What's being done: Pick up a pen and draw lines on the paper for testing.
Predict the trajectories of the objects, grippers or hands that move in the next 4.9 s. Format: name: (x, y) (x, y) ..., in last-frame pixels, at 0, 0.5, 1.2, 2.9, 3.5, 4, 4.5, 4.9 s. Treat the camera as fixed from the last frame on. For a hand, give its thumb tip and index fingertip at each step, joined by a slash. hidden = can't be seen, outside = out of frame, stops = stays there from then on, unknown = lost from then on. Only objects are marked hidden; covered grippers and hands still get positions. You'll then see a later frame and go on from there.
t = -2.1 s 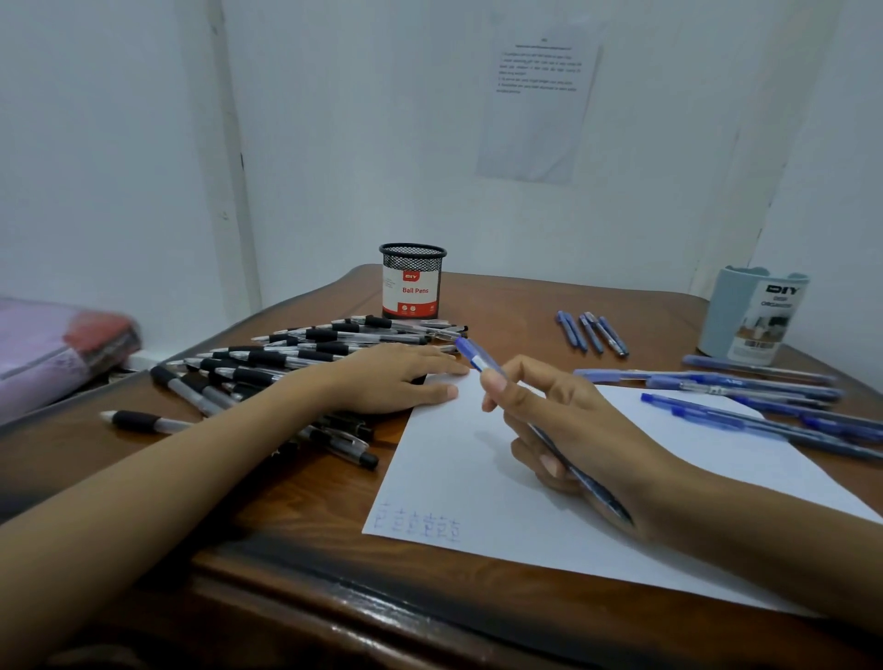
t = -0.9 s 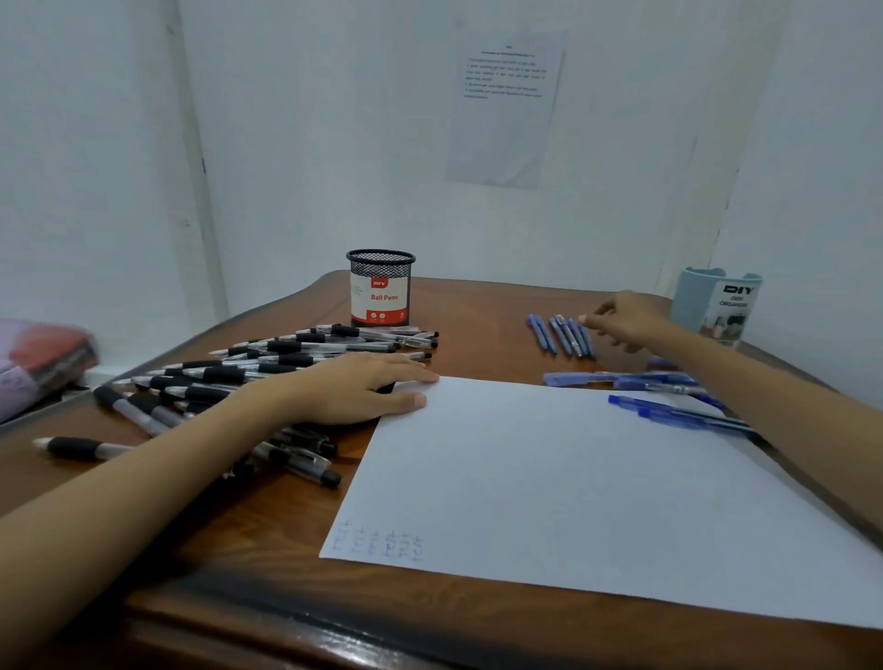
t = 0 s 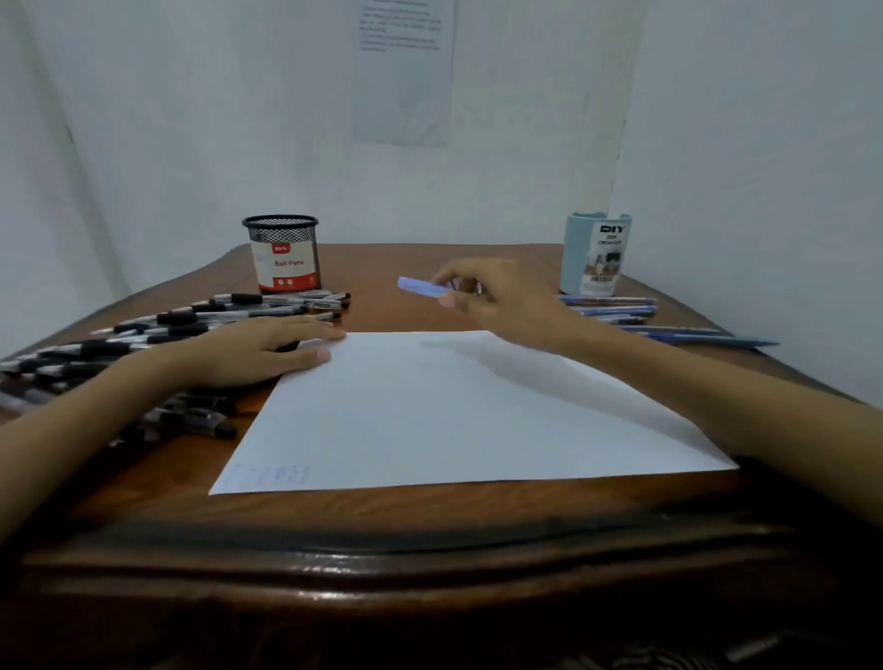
blue and white ballpoint pen: (466, 294) (449, 337) (436, 344) (339, 356) (349, 350) (353, 344) (357, 341) (474, 249)
translucent blue pen cap: (419, 287) (401, 338) (390, 347) hidden hidden hidden hidden (398, 351)
left hand: (332, 350)/(349, 326) (328, 349)/(352, 328) (328, 350)/(350, 329) (327, 353)/(335, 344) (328, 349)/(347, 332) (329, 350)/(348, 330) (329, 350)/(348, 330) (345, 347)/(372, 314)
right hand: (442, 290)/(431, 290) (406, 334)/(402, 336) (397, 342)/(393, 320) (244, 401)/(317, 432) (259, 393)/(309, 431) (272, 393)/(315, 426) (278, 386)/(319, 423) (433, 253)/(414, 302)

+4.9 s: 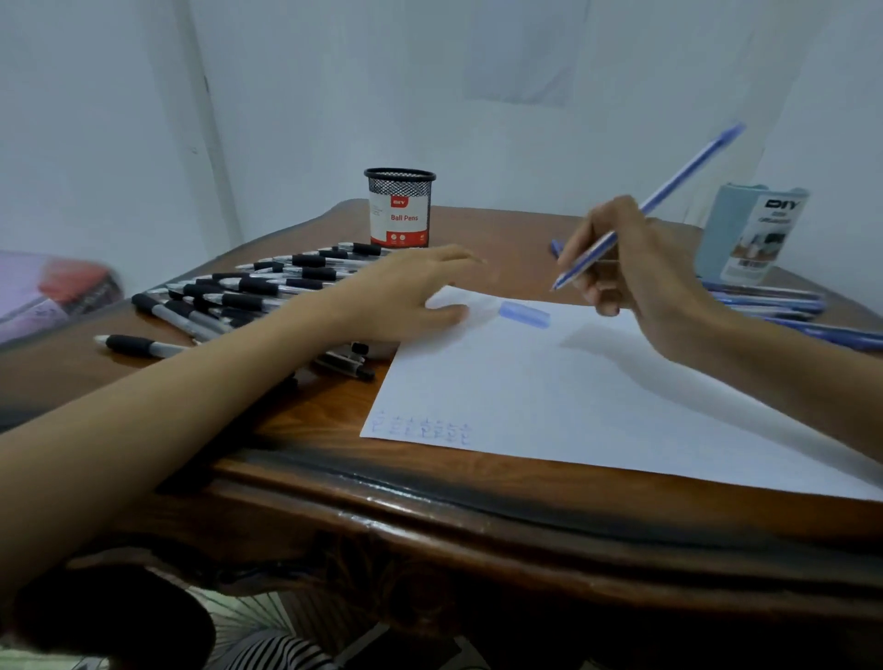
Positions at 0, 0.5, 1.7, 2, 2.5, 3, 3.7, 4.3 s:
blue and white ballpoint pen: (648, 206) (622, 240) (574, 268) (575, 288) (662, 217) (618, 257) stops
clear ballpoint pen with blue end: (759, 290) (759, 290) (759, 290) (759, 290) (759, 290) (759, 290) (698, 215) (575, 303)
translucent blue pen cap: (524, 315) (522, 325) (498, 280) (497, 294) (633, 213) (613, 246) stops
translucent blue pen cap: (697, 282) (697, 282) (697, 282) (697, 282) (697, 282) (697, 282) (641, 214) (520, 314)
left hand: (471, 304)/(500, 273) (511, 320)/(521, 308) (478, 287)/(501, 256) (475, 300)/(501, 278) (468, 307)/(495, 303) (467, 306)/(495, 302) (455, 295)/(482, 291) (446, 291)/(467, 291)
right hand: (589, 210)/(567, 262) (569, 252)/(573, 254) (549, 249)/(530, 263) (537, 260)/(522, 275) (644, 233)/(633, 222) (659, 260)/(621, 237) (642, 215)/(626, 206) (521, 309)/(500, 291)

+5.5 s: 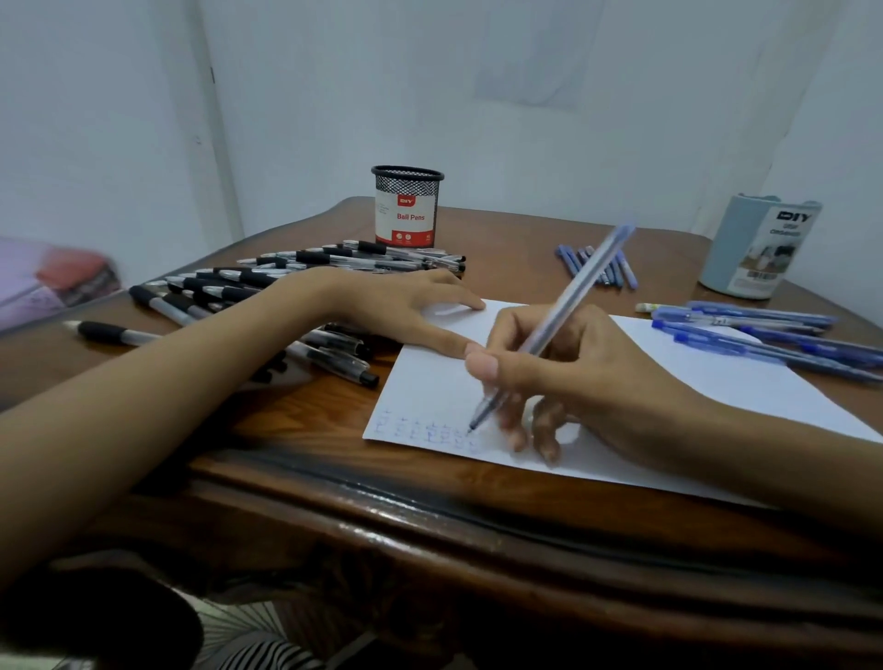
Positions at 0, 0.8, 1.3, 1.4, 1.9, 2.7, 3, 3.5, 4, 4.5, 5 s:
clear ballpoint pen with blue end: (552, 327) (553, 332) (557, 323) (555, 325) (556, 320) (671, 232) (671, 233) (680, 226) (615, 271) (617, 257) (653, 267)
translucent blue pen cap: hidden hidden hidden hidden hidden (543, 327) (523, 308) (526, 292) (519, 294) (512, 279) (580, 266)
left hand: (480, 353)/(490, 309) (484, 355)/(492, 312) (482, 354)/(491, 310) (476, 348)/(490, 309) (476, 346)/(492, 306) (538, 346)/(556, 333) (510, 323)/(506, 290) (520, 313)/(533, 287) (507, 309)/(519, 287) (509, 296)/(513, 274) (485, 323)/(501, 312)
right hand: (468, 367)/(491, 389) (459, 370)/(508, 400) (457, 356)/(509, 389) (456, 355)/(508, 389) (465, 345)/(517, 380) (604, 236)/(597, 278) (590, 236)/(587, 269) (574, 227)/(599, 244) (572, 246)/(544, 282) (536, 250)/(561, 252) (674, 284)/(645, 269)

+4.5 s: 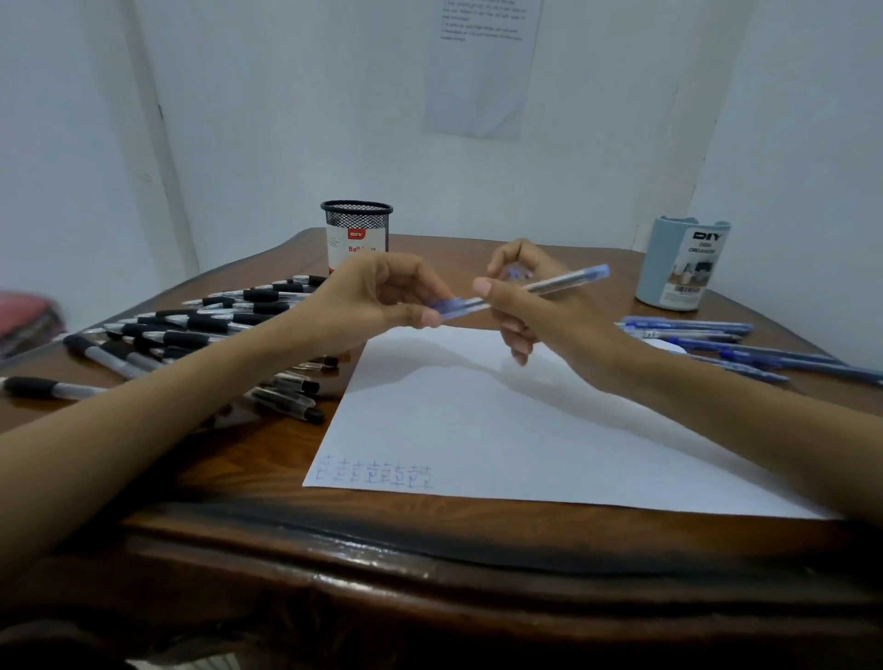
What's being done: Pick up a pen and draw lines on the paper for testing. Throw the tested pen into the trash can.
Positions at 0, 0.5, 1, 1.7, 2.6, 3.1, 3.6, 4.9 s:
clear ballpoint pen with blue end: (523, 292) (590, 287) (575, 290) (575, 290) (575, 290) (575, 290) (575, 290) hidden
green and white pen: (634, 330) (634, 330) (634, 330) (624, 204) (492, 350) (493, 353) (490, 353) (533, 363)
translucent blue pen cap: (451, 308) (516, 291) (568, 278) (568, 278) (568, 278) (568, 278) (568, 278) hidden
left hand: (450, 323)/(454, 302) (434, 349)/(450, 337) (434, 350)/(451, 337) (434, 346)/(451, 335) (435, 349)/(447, 337) (434, 346)/(448, 335) (433, 346)/(448, 335) (393, 274)/(405, 271)
right hand: (472, 279)/(494, 281) (613, 299)/(587, 287) (589, 282)/(578, 282) (605, 183)/(618, 210) (393, 393)/(461, 428) (393, 403)/(451, 438) (390, 401)/(453, 433) (460, 361)/(463, 353)

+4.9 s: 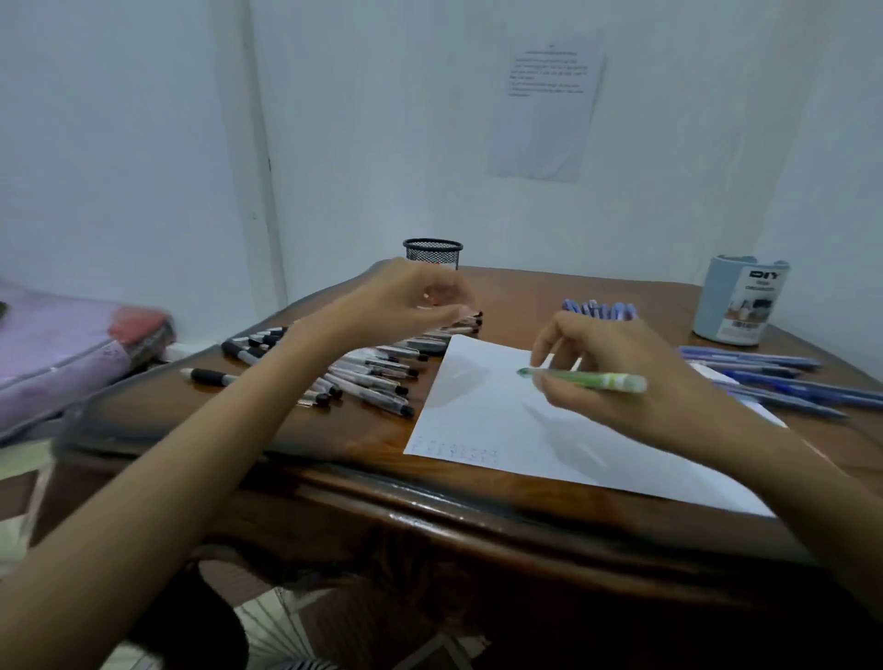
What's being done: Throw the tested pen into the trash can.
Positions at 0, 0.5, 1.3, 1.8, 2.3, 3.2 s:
green and white pen: (585, 378) (132, 474) outside hidden hidden hidden
blue retractable pen: (716, 381) (716, 381) (716, 381) (716, 381) (716, 381) (622, 340)
left hand: (468, 305)/(477, 302) (64, 379)/(89, 365) outside (87, 400)/(115, 388) (494, 362)/(497, 343) (516, 356)/(528, 349)
right hand: (525, 376)/(528, 369) (112, 451)/(105, 401) outside (216, 362)/(182, 348) (639, 350)/(628, 343) (596, 341)/(577, 334)

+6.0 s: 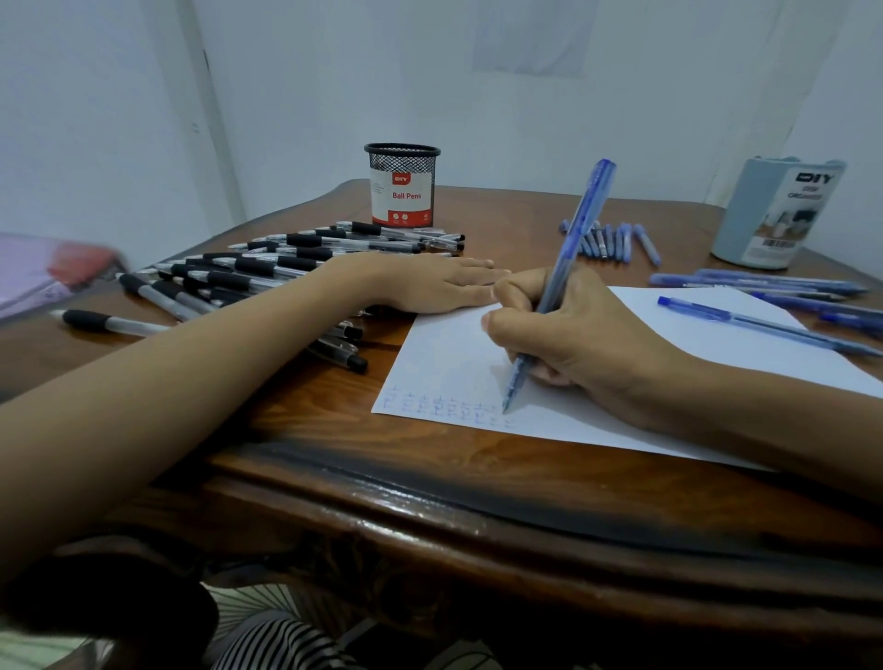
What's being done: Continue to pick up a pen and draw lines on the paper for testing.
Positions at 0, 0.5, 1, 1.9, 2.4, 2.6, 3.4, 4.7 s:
blue retractable pen: (559, 283) (562, 280) (597, 246) (614, 259) (679, 231) (653, 238) stops
blue pen with pale cap: (780, 280) (780, 280) (780, 280) (780, 280) (788, 275) (791, 272) (805, 262) (863, 230)
right hand: (476, 330)/(530, 344) (481, 328)/(533, 338) (520, 220)/(567, 284) (559, 206)/(546, 250) (672, 243)/(680, 245) (656, 241)/(654, 241) (739, 273)/(741, 262) (777, 237)/(720, 268)

